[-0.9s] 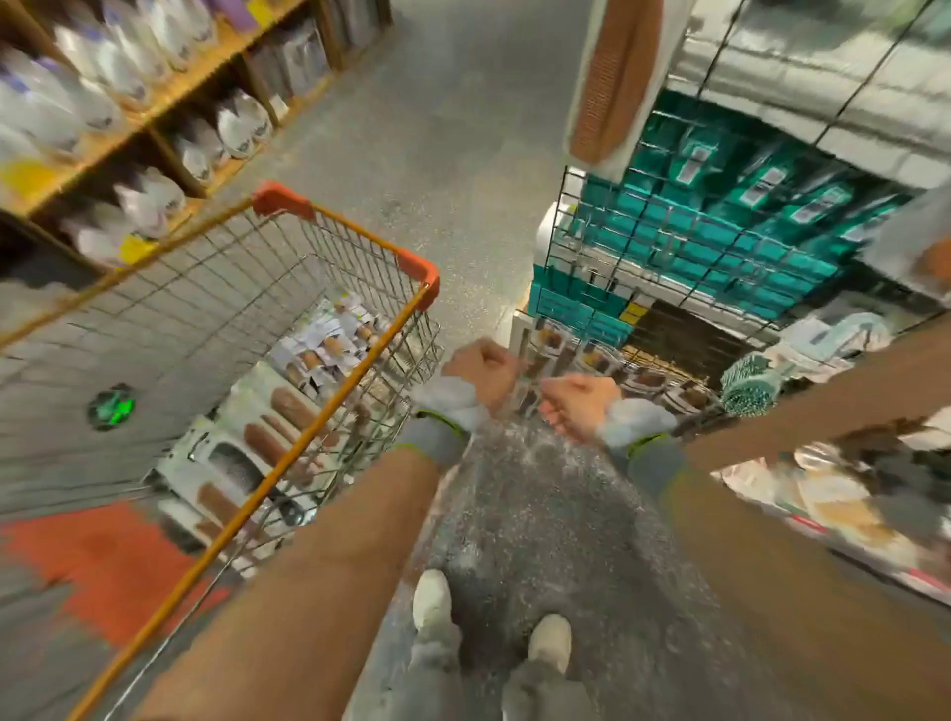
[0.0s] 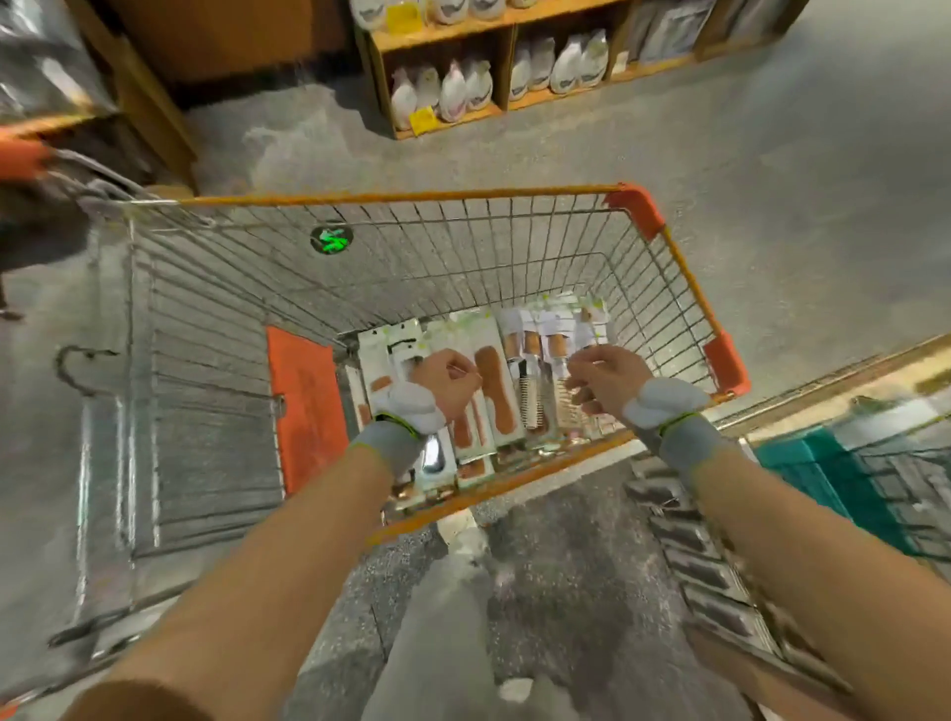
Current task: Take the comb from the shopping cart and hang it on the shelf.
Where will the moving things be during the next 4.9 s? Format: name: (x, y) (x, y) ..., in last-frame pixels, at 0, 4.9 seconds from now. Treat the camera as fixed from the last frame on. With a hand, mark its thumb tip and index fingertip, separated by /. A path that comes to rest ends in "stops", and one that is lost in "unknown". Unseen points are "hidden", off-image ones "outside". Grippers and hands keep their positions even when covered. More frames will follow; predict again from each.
round brush with wooden handle: (563, 381) (609, 312)
round brush with wooden handle: (535, 378) (526, 316)
left hand: (474, 378)/(475, 376) (547, 277)/(543, 293)
right hand: (571, 367)/(570, 368) (596, 284)/(602, 290)

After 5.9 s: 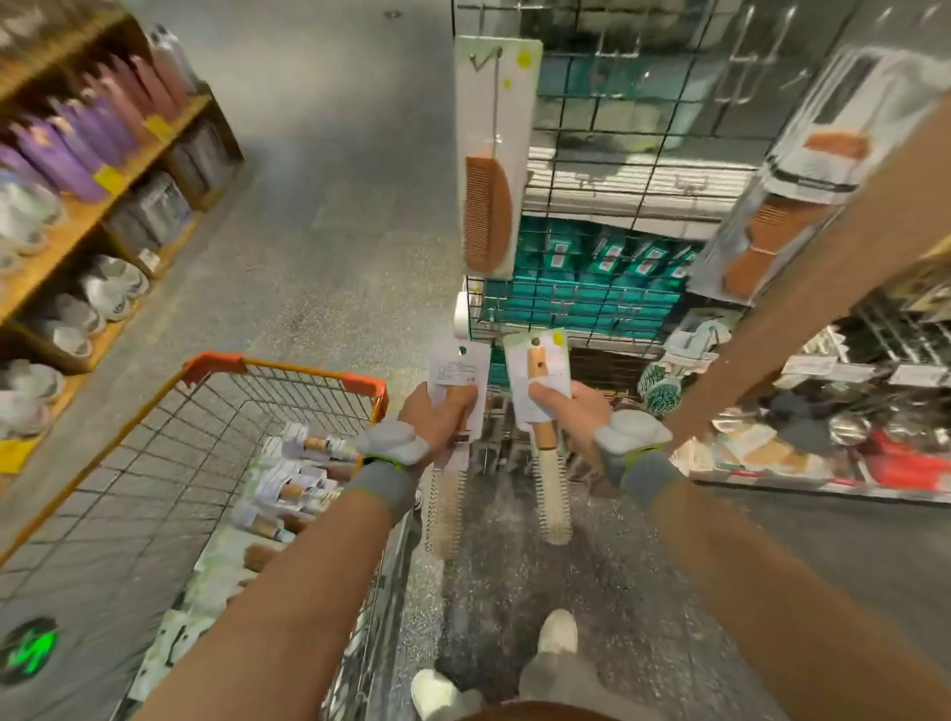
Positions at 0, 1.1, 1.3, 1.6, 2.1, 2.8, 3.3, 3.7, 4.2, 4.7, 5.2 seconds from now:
round brush with wooden handle: (545, 434) (497, 420) (494, 412) (501, 414) (549, 413) (559, 388) (561, 354) (551, 340) stops
round brush with wooden handle: (450, 446) (439, 411) (435, 411) (442, 406) (483, 398) (508, 392) (518, 385) (497, 387) (498, 400) (491, 406) (491, 412)
left hand: (475, 386)/(475, 399) (464, 360)/(462, 380) (461, 364)/(458, 376) (460, 366)/(461, 372) (514, 358)/(508, 368) (535, 358)/(533, 368) (535, 356)/(535, 356) (521, 348)/(521, 353) (525, 344)/(515, 367) (489, 359)/(492, 372) (482, 366)/(487, 380)
right hand: (533, 383)/(529, 389) (492, 394)/(500, 381) (491, 385)/(502, 373) (493, 388)/(501, 379) (547, 391)/(551, 380) (557, 369)/(560, 359) (561, 319)/(566, 322) unknown

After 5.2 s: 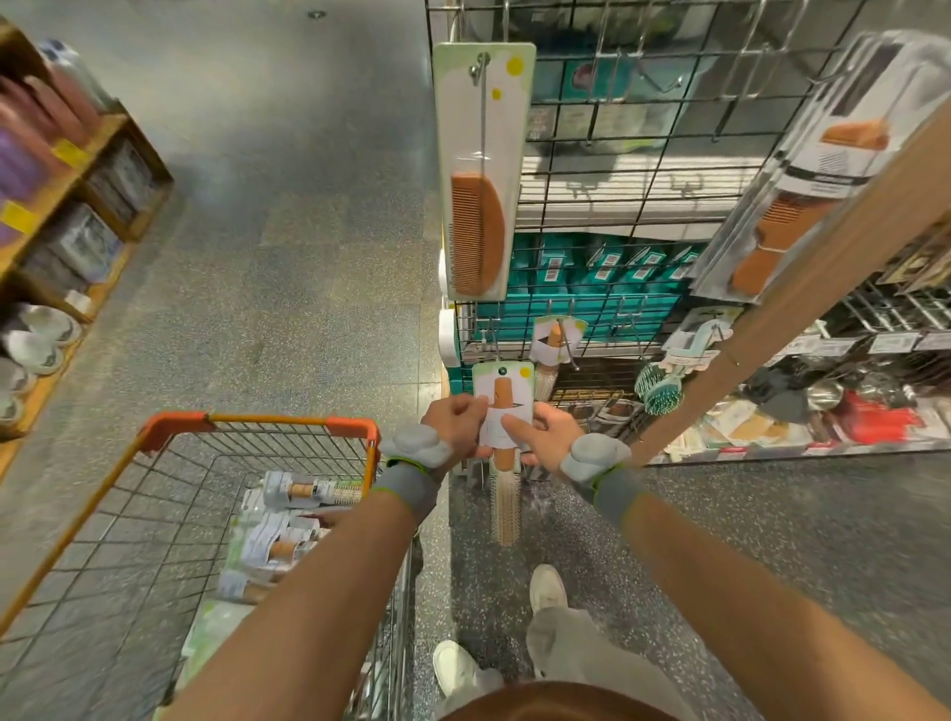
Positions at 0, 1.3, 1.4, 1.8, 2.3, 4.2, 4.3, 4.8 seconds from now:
round brush with wooden handle: (505, 453) (490, 373) (489, 364) stops
flat beige vented brush: hidden hidden hidden hidden (242, 590) (303, 552) (304, 551) (302, 561)
left hand: (484, 398)/(491, 414) (470, 337)/(470, 346) (466, 343)/(465, 349) (350, 437)/(363, 452) (173, 653)/(193, 652) (262, 606)/(273, 602) (270, 597)/(269, 592) (270, 598)/(276, 592)
right hand: (501, 418)/(505, 415) (491, 364)/(499, 361) (492, 375)/(507, 368) (399, 451)/(399, 460) (251, 565)/(258, 566) (284, 544)/(286, 523) (286, 543)/(292, 526) (276, 557)/(293, 546)

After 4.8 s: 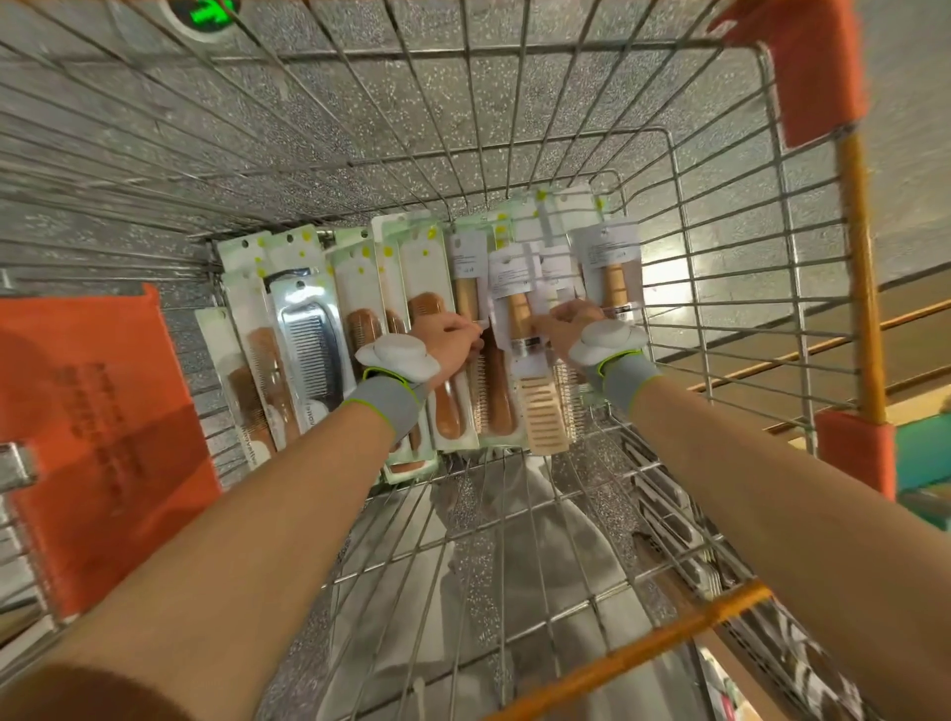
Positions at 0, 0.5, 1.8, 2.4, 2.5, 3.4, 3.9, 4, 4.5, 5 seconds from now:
flat beige vented brush: (529, 351) (505, 333) (469, 320) (771, 693) outside outside outside outside outside outside
white round brush: (568, 334) (568, 334) (578, 321) outside outside outside outside outside outside outside
left hand: (473, 331)/(482, 335) (514, 272)/(491, 300) (487, 249)/(479, 284) unknown
right hand: (527, 313)/(542, 322) (522, 308)/(532, 305) (568, 281)/(587, 275) outside outside outside outside outside outside outside

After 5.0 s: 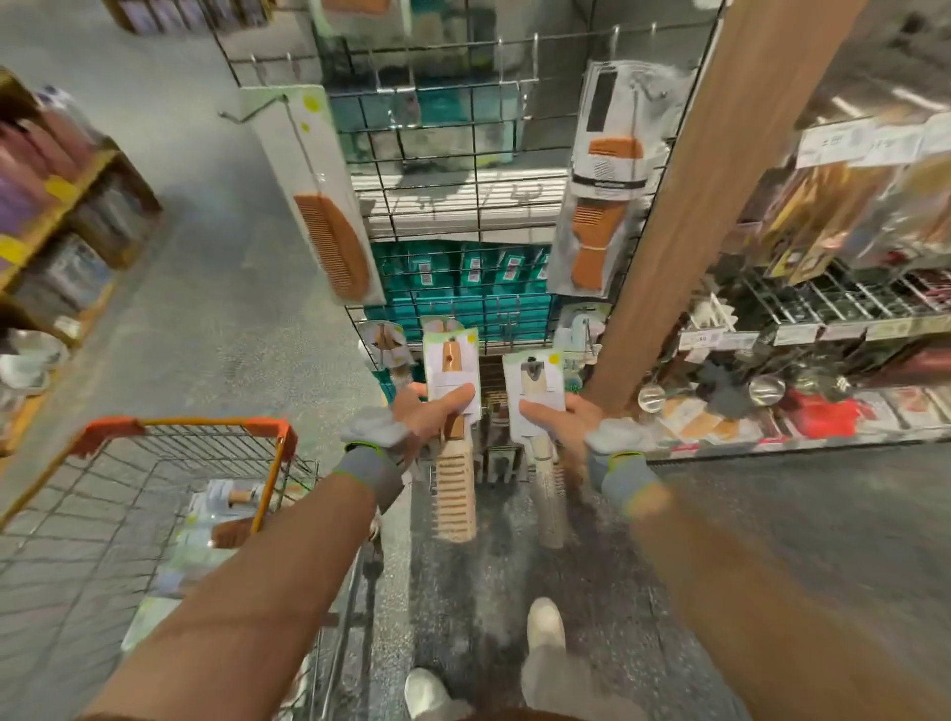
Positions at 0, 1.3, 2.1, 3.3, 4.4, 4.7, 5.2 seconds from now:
flat beige vented brush: (453, 437) (452, 428) (433, 424) (377, 426) (387, 419) (382, 417) (382, 373)
white round brush: (542, 444) (511, 385) (504, 357) stops
left hand: (478, 387)/(461, 401) (468, 399)/(459, 393) (443, 388)/(446, 399) (380, 400)/(377, 399) (366, 382)/(373, 410) (367, 375)/(369, 391) (371, 345)/(372, 360)
right hand: (521, 399)/(540, 403) (502, 369)/(520, 365) (502, 367)/(515, 366) (397, 392)/(397, 399) (401, 381)/(401, 387) (401, 382)/(401, 396) (400, 347)/(404, 362)

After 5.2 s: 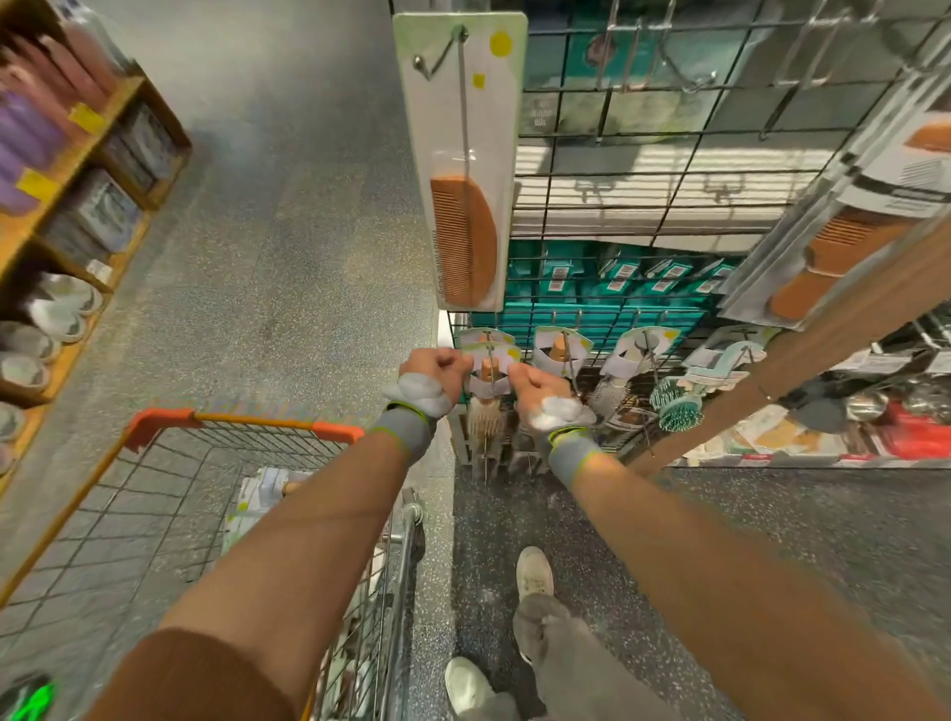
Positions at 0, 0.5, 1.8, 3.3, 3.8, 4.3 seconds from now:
round brush with light wooden handle: hidden hidden (256, 593) (266, 606) (258, 609) (224, 620)
small round brush with wooden handle: hidden hidden (281, 504) hidden hidden (239, 554)
left hand: (472, 355)/(469, 371) (427, 393)/(430, 404) (211, 648)/(234, 651) (231, 586)/(258, 601) (226, 598)/(245, 607) (191, 596)/(206, 614)
right hand: (512, 364)/(508, 378) (494, 448)/(495, 444) (244, 566)/(257, 554) unknown

